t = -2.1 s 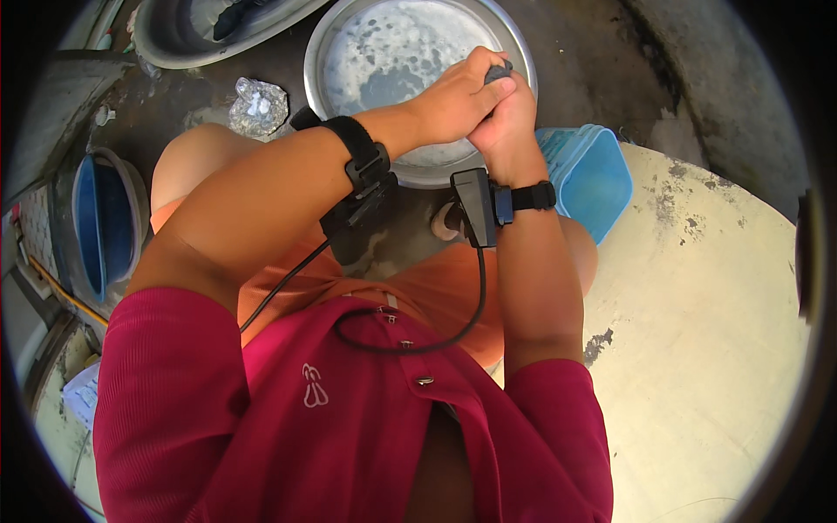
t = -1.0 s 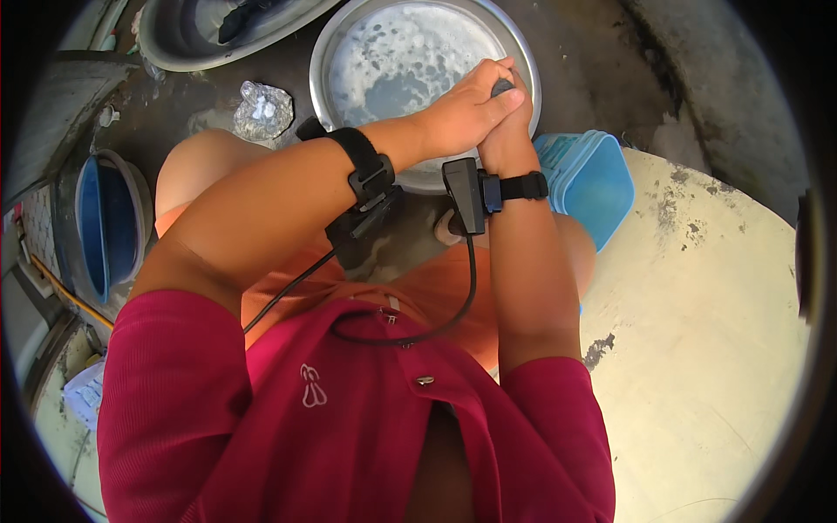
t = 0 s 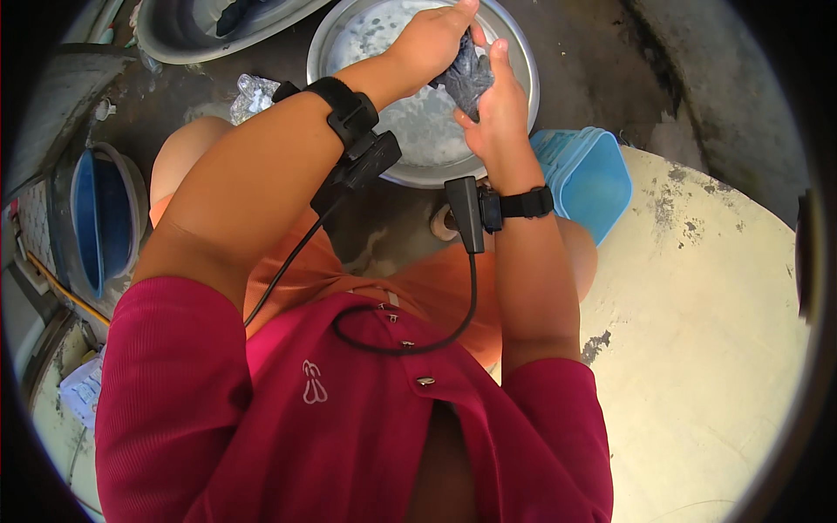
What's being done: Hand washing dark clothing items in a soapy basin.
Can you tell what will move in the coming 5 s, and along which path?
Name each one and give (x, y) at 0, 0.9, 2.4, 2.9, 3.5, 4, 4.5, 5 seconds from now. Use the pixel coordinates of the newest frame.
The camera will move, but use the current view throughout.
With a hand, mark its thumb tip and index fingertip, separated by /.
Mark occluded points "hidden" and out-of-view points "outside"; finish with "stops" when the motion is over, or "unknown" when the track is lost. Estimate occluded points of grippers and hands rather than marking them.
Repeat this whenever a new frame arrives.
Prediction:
dark grey sock: (466, 76) hidden (467, 72) (451, 75) hidden hidden (461, 96) (456, 56)
left hand: (477, 13)/(475, 41) (492, 56)/(479, 51) (469, 53)/(473, 52) (459, 58)/(431, 47) (496, 55)/(488, 43) (503, 69)/(503, 55) (496, 49)/(487, 32) (460, 19)/(454, 12)
right hand: (498, 41)/(474, 56) (493, 44)/(464, 40) (538, 32)/(520, 46) (475, 32)/(470, 44) (503, 35)/(471, 41) (483, 51)/(467, 56) (480, 48)/(464, 52) (496, 37)/(482, 42)

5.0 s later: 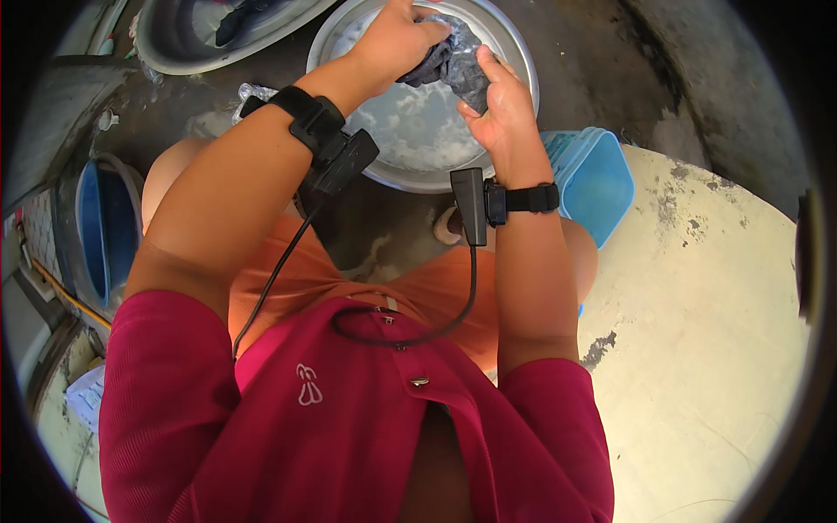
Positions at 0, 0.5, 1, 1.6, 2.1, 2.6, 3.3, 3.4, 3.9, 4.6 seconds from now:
dark grey sock: (454, 63) (456, 104) (461, 97) (462, 106) (445, 56) (487, 93) (457, 123) (448, 105) (466, 88) (448, 103)
left hand: (457, 27)/(451, 19) (498, 56)/(468, 63) (504, 36)/(491, 27) (496, 54)/(478, 46) (474, 16)/(462, 31) (503, 83)/(490, 79) (501, 62)/(472, 70) (483, 48)/(455, 59) (481, 69)/(453, 66) (494, 57)/(463, 56)
right hand: (493, 43)/(479, 48) (467, 46)/(450, 49) (488, 36)/(462, 29) (480, 46)/(463, 49) (484, 33)/(473, 52) (500, 43)/(473, 51) (487, 50)/(455, 49) (484, 53)/(453, 52) (517, 34)/(488, 40) (474, 54)/(455, 54)

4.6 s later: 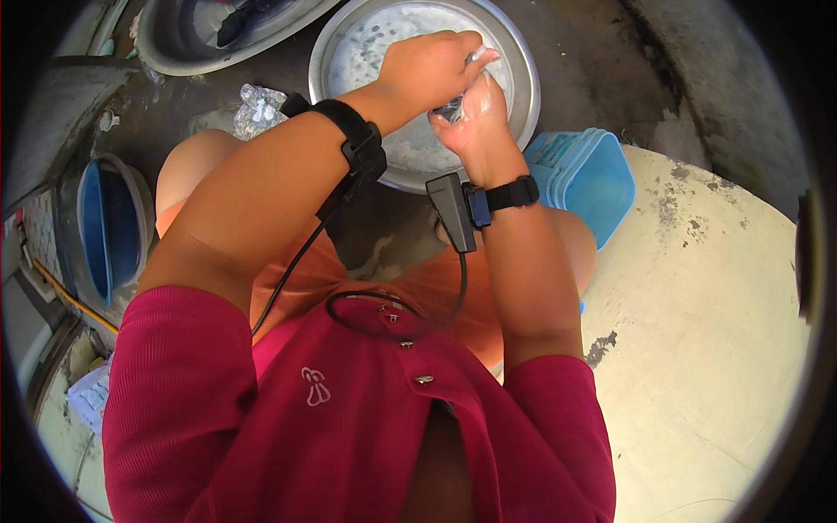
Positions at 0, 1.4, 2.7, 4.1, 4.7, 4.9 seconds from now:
dark grey sock: (451, 105) (460, 83) hidden (431, 123) (425, 131) (429, 124)
left hand: (497, 60)/(467, 58) (496, 31)/(479, 43) (501, 70)/(467, 87) (493, 50)/(454, 66) (489, 57)/(458, 73) (503, 70)/(471, 84)
right hand: (477, 56)/(458, 56) (492, 32)/(475, 34) (491, 59)/(455, 55) (470, 55)/(448, 61) (475, 57)/(446, 57) (485, 56)/(456, 51)

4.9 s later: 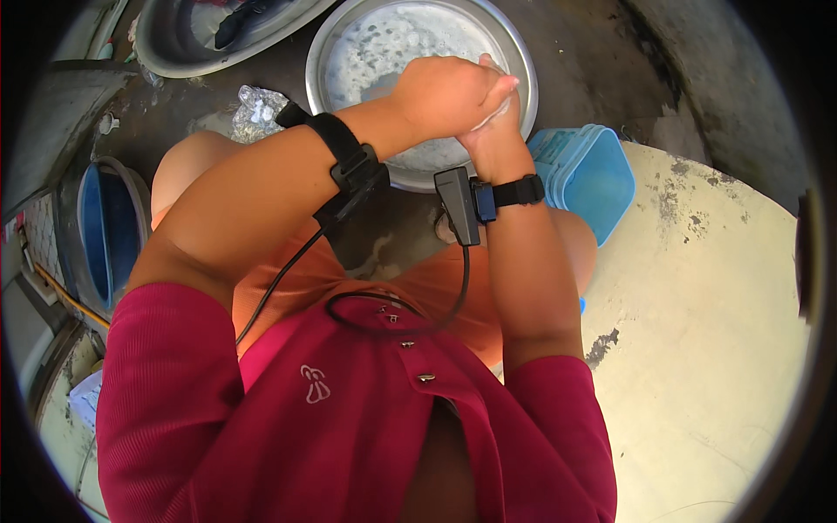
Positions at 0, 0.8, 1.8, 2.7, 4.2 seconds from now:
dark grey sock: (419, 119) (436, 84) hidden (462, 74) (435, 98)
left hand: (491, 62)/(460, 78) (489, 26)/(465, 31) (493, 65)/(478, 58) (465, 66)/(442, 60) (479, 49)/(449, 62)
right hand: (473, 50)/(443, 46) (475, 33)/(452, 35) (495, 44)/(457, 34) (505, 38)/(499, 17) (465, 43)/(443, 49)

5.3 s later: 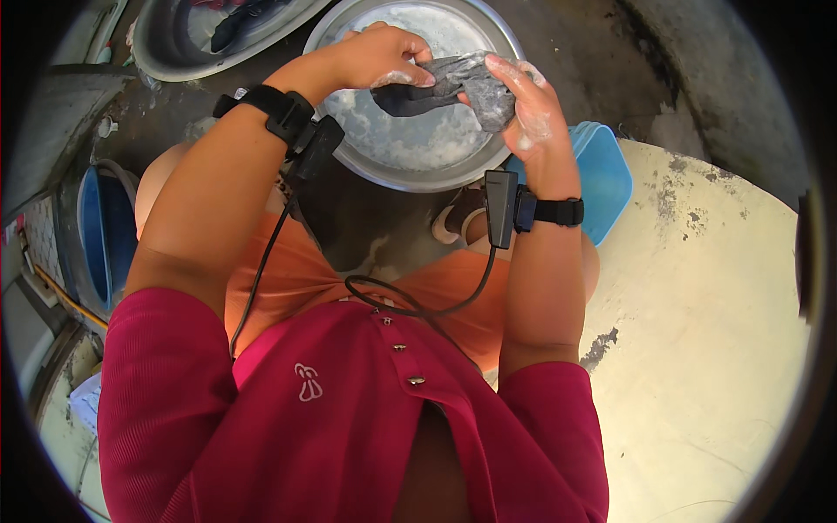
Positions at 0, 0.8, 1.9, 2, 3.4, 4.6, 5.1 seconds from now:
dark grey sock: (452, 85) (440, 121) hidden hidden (446, 98) (474, 85) (444, 69)
left hand: (425, 71)/(406, 65) (486, 56)/(462, 63) (499, 92)/(500, 76) (492, 88)/(486, 77) (481, 47)/(455, 58) (485, 14)/(483, 47) (469, 21)/(436, 37)
right hand: (489, 53)/(484, 53) (471, 52)/(441, 56) (510, 52)/(468, 38) (505, 53)/(461, 41) (468, 45)/(443, 40) (484, 46)/(444, 35) (487, 39)/(478, 44)

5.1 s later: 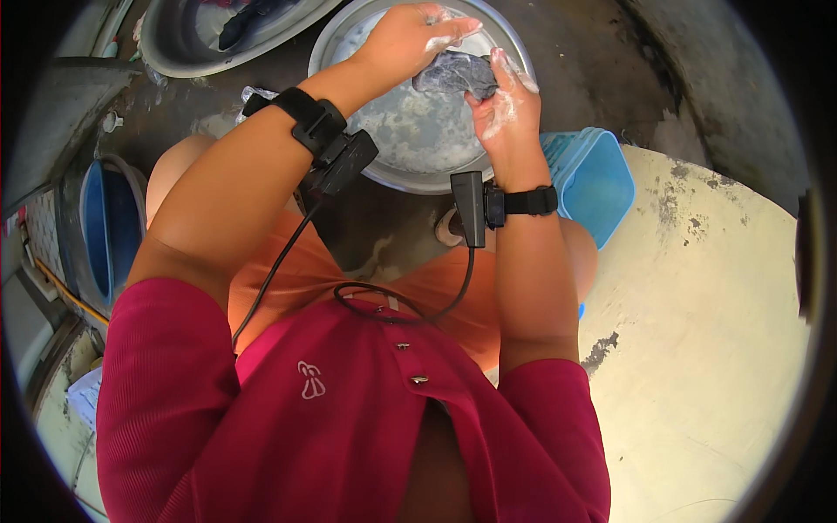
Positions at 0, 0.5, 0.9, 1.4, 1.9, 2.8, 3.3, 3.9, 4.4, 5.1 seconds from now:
dark grey sock: (456, 75) (493, 84) (454, 114) (454, 88) (479, 66) (469, 95) (504, 84) (492, 69) (484, 64) (486, 71)
left hand: (482, 28)/(450, 43) (503, 83)/(475, 73) (493, 70)/(470, 71) (474, 39)/(447, 48) (467, 63)/(473, 40) (498, 51)/(478, 46) (510, 98)/(511, 76) (523, 90)/(494, 76) (493, 57)/(496, 47) (491, 51)/(474, 50)
right hand: (499, 46)/(489, 51) (498, 53)/(467, 50) (485, 58)/(453, 54) (485, 42)/(464, 58) (538, 62)/(525, 53) (485, 53)/(462, 48) (509, 54)/(486, 42) (489, 55)/(462, 50) (507, 36)/(488, 35) (514, 47)/(500, 51)

